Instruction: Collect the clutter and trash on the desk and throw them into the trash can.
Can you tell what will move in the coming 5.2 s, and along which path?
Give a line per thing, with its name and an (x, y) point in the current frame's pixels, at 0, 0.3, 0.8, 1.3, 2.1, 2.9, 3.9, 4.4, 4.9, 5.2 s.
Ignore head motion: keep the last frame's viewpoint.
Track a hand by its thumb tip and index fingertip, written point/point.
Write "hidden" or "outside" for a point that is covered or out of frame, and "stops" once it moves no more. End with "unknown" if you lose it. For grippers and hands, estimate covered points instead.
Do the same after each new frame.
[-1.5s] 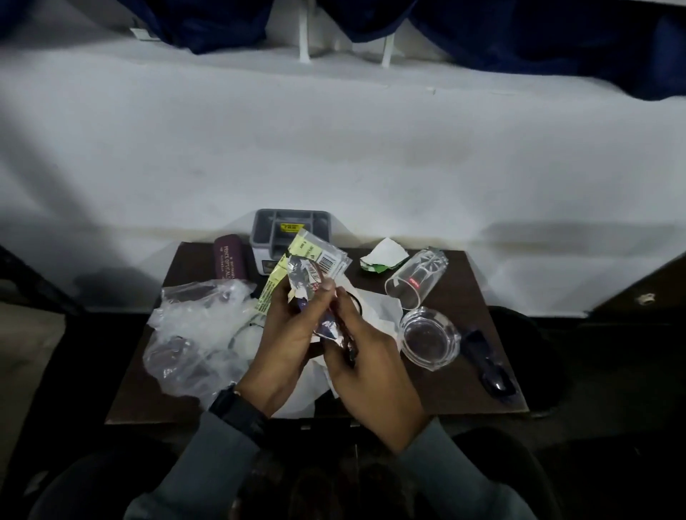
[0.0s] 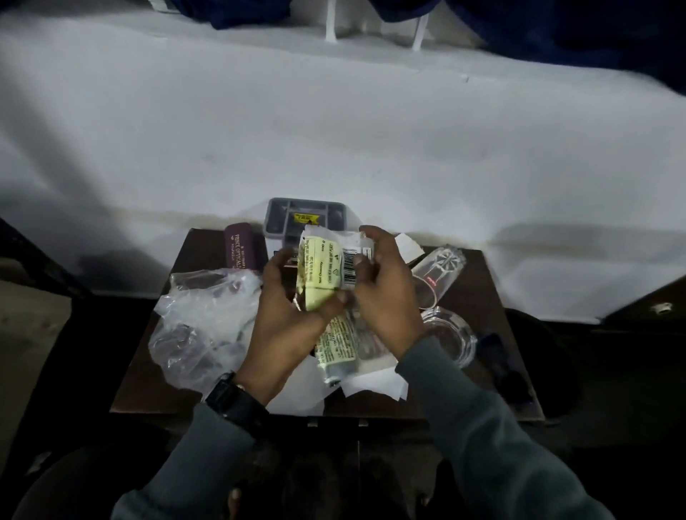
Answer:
foil snack wrapper: (301, 281) (312, 253) (304, 252) (322, 242) (78, 232) (123, 242) (511, 291) (651, 344) (543, 351) hidden
packet with yellow label: (332, 289) (317, 273) (308, 272) (331, 262) (93, 263) (149, 264) (545, 230) outside (557, 323) hidden
white and green paper scrap: (407, 248) (407, 248) (382, 234) (319, 246) (95, 288) hidden hidden hidden hidden hidden
clear plastic bag: (204, 327) (204, 327) (204, 327) (204, 327) (209, 338) (194, 243) (554, 218) outside (558, 320) (523, 360)
left hand: (344, 291)/(305, 254) (294, 297)/(279, 238) (294, 298)/(281, 245) (337, 283)/(289, 232) (66, 306)/outside (184, 307)/(110, 235) (468, 315)/(458, 244) (565, 349)/(557, 322) (535, 354)/(531, 320) (529, 353)/(527, 316)
right hand: (360, 257)/(360, 228) (385, 247)/(383, 230) (388, 240)/(377, 231) (336, 322)/(336, 267) (176, 329)/(245, 278) (163, 305)/(187, 240) (533, 255)/(536, 249) (682, 323)/(683, 319) (551, 338)/(550, 336) (507, 357)/(517, 352)

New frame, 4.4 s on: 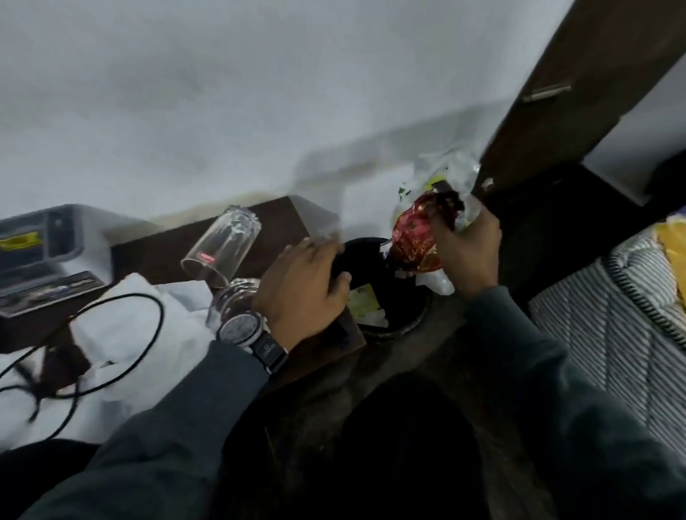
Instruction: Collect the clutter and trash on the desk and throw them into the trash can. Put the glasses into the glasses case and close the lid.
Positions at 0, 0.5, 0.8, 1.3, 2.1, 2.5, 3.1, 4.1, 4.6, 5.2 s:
foil snack wrapper: (420, 234) (375, 270) hidden hidden hidden hidden hidden hidden hidden hidden
packet with yellow label: (435, 180) (375, 240) hidden hidden hidden hidden hidden hidden hidden hidden
clear plastic bag: (448, 177) (381, 235) (380, 281) (367, 285) (367, 312) stops
maroon glasses case: outside outside outside outside outside outside outside outside (22, 337) outside
left hand: (346, 273)/(340, 248) (344, 284)/(337, 251) (342, 285)/(336, 248) (343, 283)/(334, 245) (230, 302)/(219, 253) (7, 444)/outside outside outside outside outside
right hand: (433, 204)/(436, 199) (377, 256)/(379, 253) (363, 286)/(372, 276) (346, 305)/(359, 288) (324, 269)/(323, 259) (228, 332)/(222, 308) (39, 365)/(33, 337) outside (50, 364)/(22, 318) (4, 372)/(11, 316)

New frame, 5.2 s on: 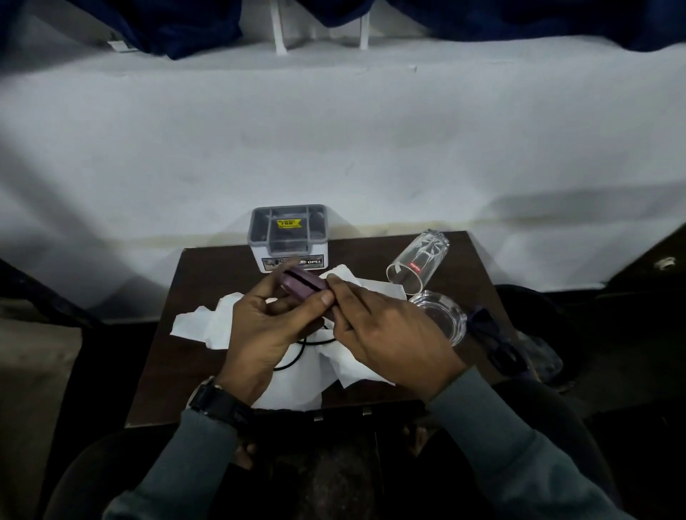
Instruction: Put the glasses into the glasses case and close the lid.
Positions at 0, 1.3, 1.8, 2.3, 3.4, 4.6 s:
maroon glasses case: (308, 287) (402, 268) (464, 275) (449, 270) (293, 269) (309, 285)
blue sunglasses: (496, 343) (496, 343) (510, 358) (535, 252) (303, 286) hidden
left hand: (327, 303)/(312, 265) (387, 309)/(376, 255) (451, 312)/(434, 261) (437, 308)/(416, 255) (292, 314)/(268, 262) (278, 284)/(292, 274)
right hand: (336, 308)/(336, 274) (483, 309)/(492, 300) (498, 341)/(510, 343) (556, 260)/(551, 258) (328, 222)/(326, 197) (339, 276)/(340, 270)

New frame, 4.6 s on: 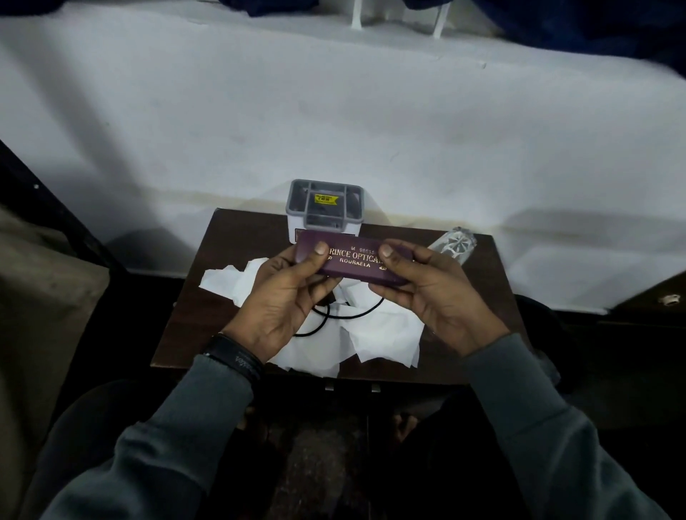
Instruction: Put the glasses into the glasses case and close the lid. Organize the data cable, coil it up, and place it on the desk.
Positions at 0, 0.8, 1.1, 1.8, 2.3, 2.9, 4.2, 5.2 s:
maroon glasses case: (353, 257) (217, 198) (204, 193) (222, 208) (253, 199) stops
black data cable: (332, 313) (332, 313) (332, 313) (332, 313) (332, 313) (319, 289) (323, 254) (275, 230)
left hand: (326, 250)/(335, 245) (223, 224)/(246, 234) (245, 247)/(255, 243) (269, 252)/(258, 245) (288, 270)/(284, 255) (326, 329)/(324, 300) (242, 209)/(259, 204) (249, 182)/(285, 189)
right hand: (384, 253)/(381, 249) (265, 225)/(256, 193) (237, 209)/(231, 185) (249, 222)/(242, 190) (365, 254)/(362, 244) (349, 294)/(345, 288) (335, 263)/(327, 253) (294, 252)/(299, 264)

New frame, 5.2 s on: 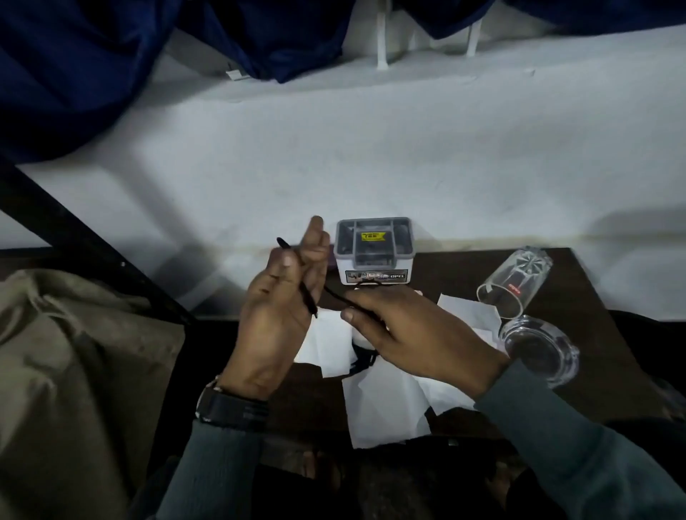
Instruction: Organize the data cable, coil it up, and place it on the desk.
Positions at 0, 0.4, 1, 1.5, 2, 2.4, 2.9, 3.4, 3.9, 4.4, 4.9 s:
black data cable: (322, 295) (370, 304) (344, 271) (351, 286) (346, 283) (348, 281) (343, 274) (335, 280) (317, 282) (311, 255) (329, 210)
white tissue: (327, 341) (327, 341) (327, 341) (327, 341) (327, 341) (320, 340) (314, 340) (306, 359) stops
white tissue: (402, 320) (402, 320) (402, 320) (355, 331) (370, 312) (369, 332) stops
white tissue: (384, 405) (384, 405) (384, 405) (384, 405) (416, 395) (405, 395) stops
white tissue: (456, 370) (456, 370) (456, 370) (456, 370) (471, 331) (462, 347) stops
left hand: (292, 249)/(328, 251) (333, 275)/(342, 286) (308, 255)/(331, 270) (319, 264)/(339, 276) (309, 262)/(329, 275) (311, 262)/(332, 272) (301, 260)/(322, 270) (285, 260)/(311, 275) (265, 256)/(293, 274) (261, 254)/(297, 271) (284, 252)/(296, 277)
right hand: (344, 311)/(351, 320) (369, 295)/(361, 285) (342, 351)/(345, 286) (356, 362)/(357, 330) (367, 308)/(383, 277) (273, 432)/(264, 414) (292, 363)/(294, 339) (362, 388)/(370, 362) (342, 350)/(335, 345) (387, 258)/(370, 233) (432, 109)/(427, 112)

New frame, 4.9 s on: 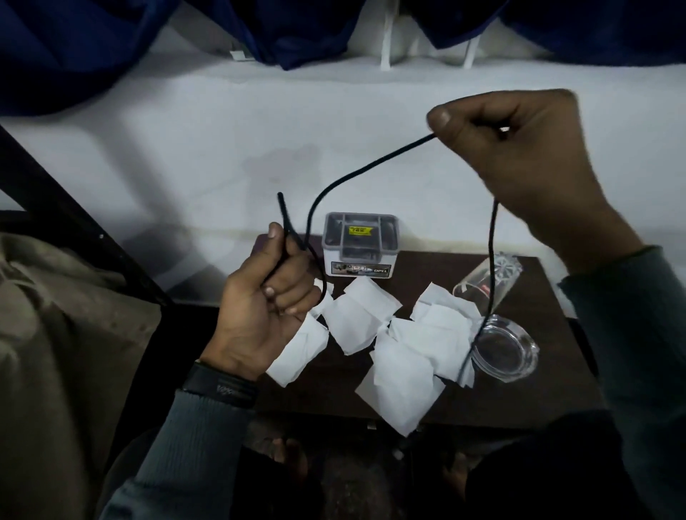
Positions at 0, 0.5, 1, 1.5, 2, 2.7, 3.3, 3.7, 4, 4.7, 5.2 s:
black data cable: (327, 198) (262, 244) (277, 195) (273, 251) (402, 239) (349, 292) (326, 280) (356, 261) (321, 280) (344, 283) (374, 284)
left hand: (282, 234)/(294, 256) (234, 226)/(243, 199) (250, 222)/(244, 255) (253, 203)/(272, 204) (364, 202)/(370, 301) (327, 224)/(381, 222) (312, 216)/(376, 201) (328, 223)/(397, 306) (307, 216)/(359, 201) (310, 219)/(317, 291) (351, 250)/(329, 210)
right hand: (435, 113)/(430, 114) (400, 261)/(418, 298) (505, 138)/(496, 195) (410, 305)/(430, 342) (386, 288)/(384, 313) (386, 348)/(419, 381) (369, 330)/(404, 369) (418, 166)/(402, 184) (360, 343)/(382, 366) (374, 260)/(349, 278) (397, 272)/(374, 269)

